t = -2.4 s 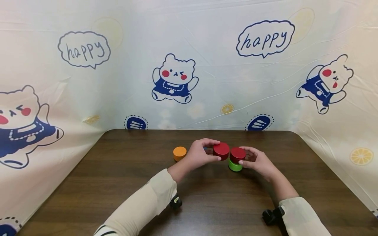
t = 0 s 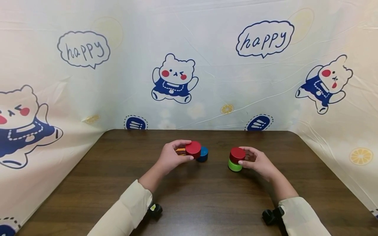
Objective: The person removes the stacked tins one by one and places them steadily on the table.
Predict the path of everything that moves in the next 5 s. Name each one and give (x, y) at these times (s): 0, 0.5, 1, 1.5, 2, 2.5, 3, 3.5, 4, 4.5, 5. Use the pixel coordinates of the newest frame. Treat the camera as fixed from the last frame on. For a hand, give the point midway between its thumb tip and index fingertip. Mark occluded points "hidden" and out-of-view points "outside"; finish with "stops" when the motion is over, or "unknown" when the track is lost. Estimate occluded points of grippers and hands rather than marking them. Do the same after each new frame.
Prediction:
red round tin: (193, 149) (186, 149) (180, 149) (173, 149) (168, 149) (162, 149) (161, 150) (159, 153) stops
left hand: (187, 150) (179, 149) (174, 150) (167, 150) (161, 150) (155, 149) (154, 150) (152, 152) (152, 154) (152, 154) (152, 150)

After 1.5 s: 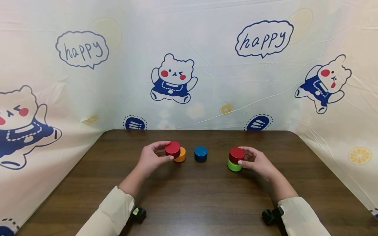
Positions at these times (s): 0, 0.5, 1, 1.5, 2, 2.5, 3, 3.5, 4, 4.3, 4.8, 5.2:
red round tin: (172, 149) (167, 149) (161, 149) (160, 151) (159, 154) stops
left hand: (166, 150) (160, 150) (155, 150) (153, 151) (152, 152) (152, 155) (152, 154) (151, 150) (153, 146) (156, 145) (166, 145) (173, 146)

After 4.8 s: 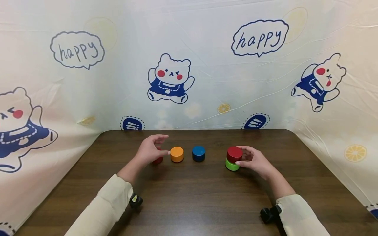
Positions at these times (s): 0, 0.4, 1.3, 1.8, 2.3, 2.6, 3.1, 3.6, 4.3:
left hand: (163, 145) (171, 146) (191, 149) (198, 152) (203, 153) (206, 153) (212, 154) (218, 154) (227, 154)

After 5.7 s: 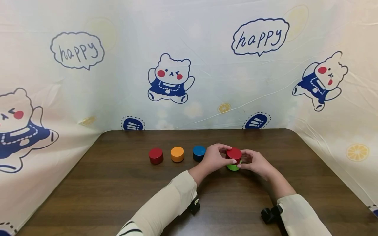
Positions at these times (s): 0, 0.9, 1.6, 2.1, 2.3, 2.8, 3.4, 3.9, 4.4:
red round tin: (234, 155) (230, 155) (223, 154) (220, 154) (219, 154) (213, 152) (204, 152) (199, 152) (196, 153)
left hand: (229, 155) (225, 155) (218, 154) (214, 154) (213, 153) (207, 151) (198, 152) (193, 152) (189, 152)

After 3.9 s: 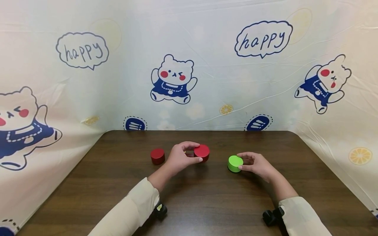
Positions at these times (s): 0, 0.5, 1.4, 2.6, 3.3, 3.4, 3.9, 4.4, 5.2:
red round tin: (201, 153) (198, 153) (191, 154) (180, 154) (173, 155) (172, 155) (166, 155) (160, 154) (150, 154)
left hand: (195, 152) (191, 153) (184, 154) (173, 154) (166, 155) (166, 155) (160, 154) (153, 153) (143, 153)

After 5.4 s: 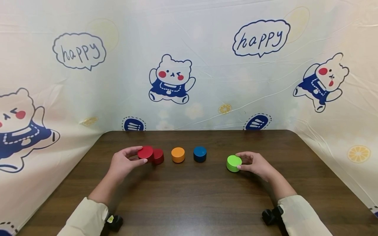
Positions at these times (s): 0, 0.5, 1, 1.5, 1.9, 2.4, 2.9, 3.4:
red round tin: (146, 154) (141, 154) (136, 157) (143, 156) (143, 156) (142, 156) (141, 158) hidden
left hand: (138, 153) (133, 152) (130, 154) (130, 156) (136, 153) stops

